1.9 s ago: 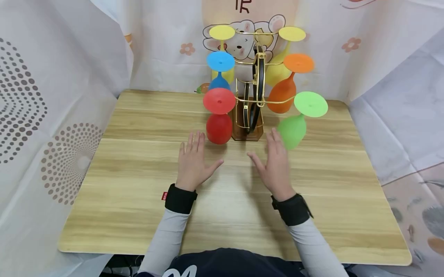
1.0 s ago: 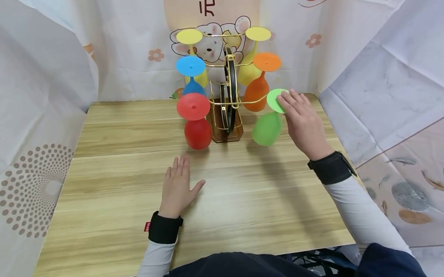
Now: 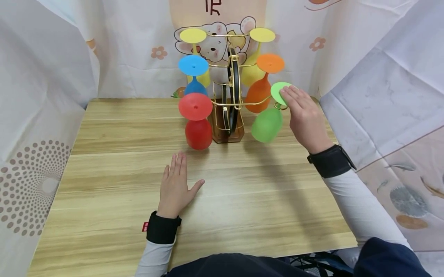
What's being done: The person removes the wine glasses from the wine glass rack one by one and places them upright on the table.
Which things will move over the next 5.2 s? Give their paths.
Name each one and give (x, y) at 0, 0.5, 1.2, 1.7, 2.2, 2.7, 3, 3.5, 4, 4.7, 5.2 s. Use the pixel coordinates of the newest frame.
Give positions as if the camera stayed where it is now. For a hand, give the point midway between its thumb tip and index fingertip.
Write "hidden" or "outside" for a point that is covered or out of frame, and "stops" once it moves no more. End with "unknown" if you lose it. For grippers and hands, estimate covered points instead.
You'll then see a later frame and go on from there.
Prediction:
green plastic wine glass: (271, 119) (260, 123) (246, 166) (236, 159) (229, 160) (187, 167) (150, 165) (112, 152) (106, 146) (108, 143) (104, 146)
right hand: (293, 94) (281, 101) (278, 145) (266, 154) (257, 157) (265, 160) (271, 161) stops

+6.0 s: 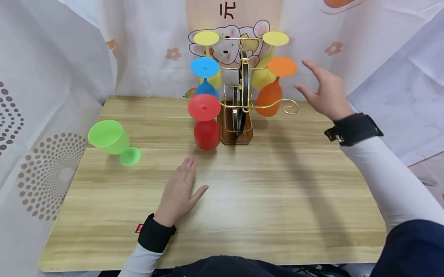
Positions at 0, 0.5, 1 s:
right hand: (304, 72) (281, 70) (284, 68)

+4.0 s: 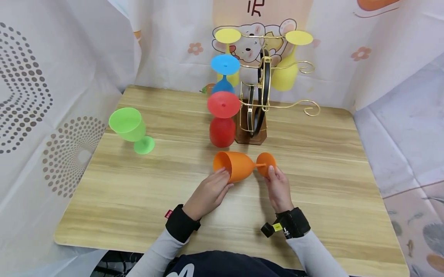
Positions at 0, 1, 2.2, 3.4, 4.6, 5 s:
orange plastic wine glass: (243, 165) (167, 164) (128, 157) (123, 161) stops
left hand: (237, 185) (173, 180) (128, 170) (174, 153) (213, 169) (209, 171)
right hand: (274, 164) (290, 158) (295, 162) (295, 164) (340, 41) (310, 37)

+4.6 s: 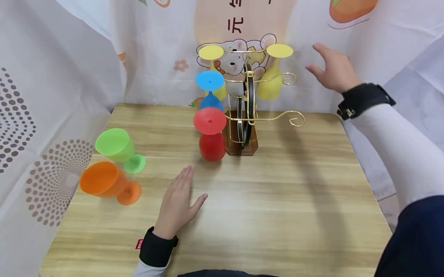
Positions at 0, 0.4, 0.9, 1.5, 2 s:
left hand: (202, 183) (199, 185) (198, 186) (195, 187) unknown
right hand: (317, 52) (289, 50) (283, 52) (284, 48) (289, 44)

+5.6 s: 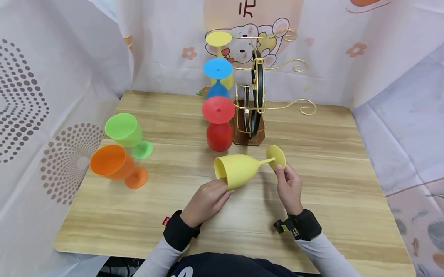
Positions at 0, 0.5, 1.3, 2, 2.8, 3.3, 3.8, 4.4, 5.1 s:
yellow plastic wine glass: (246, 168) (214, 164) (162, 151) (156, 147) (153, 150) stops
red plastic wine glass: (219, 130) (219, 130) (219, 130) (219, 130) (219, 130) (220, 132) (218, 132) (219, 127) (230, 129)
left hand: (235, 196) (206, 186) (151, 170) (147, 162) (178, 133) (221, 119) (218, 118) (219, 108) (234, 110)
right hand: (282, 162) (280, 166) (286, 171) (285, 174) (283, 176) unknown

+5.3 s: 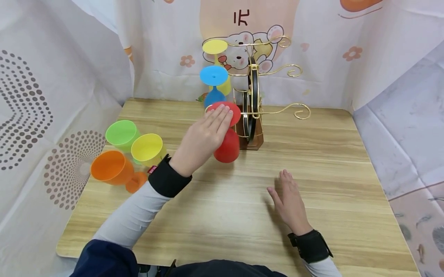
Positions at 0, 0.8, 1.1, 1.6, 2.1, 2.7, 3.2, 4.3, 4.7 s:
red plastic wine glass: (226, 139) (226, 172) (230, 171) (238, 174) (247, 176) (314, 164) (338, 171) stops
left hand: (229, 123) (221, 161) (223, 162) (224, 163) (224, 169) (222, 172) (213, 170) (204, 152) (190, 110)
right hand: (280, 181) (259, 182) (254, 180) (261, 175) (273, 175) (332, 179) (346, 182) (316, 162) (273, 171)

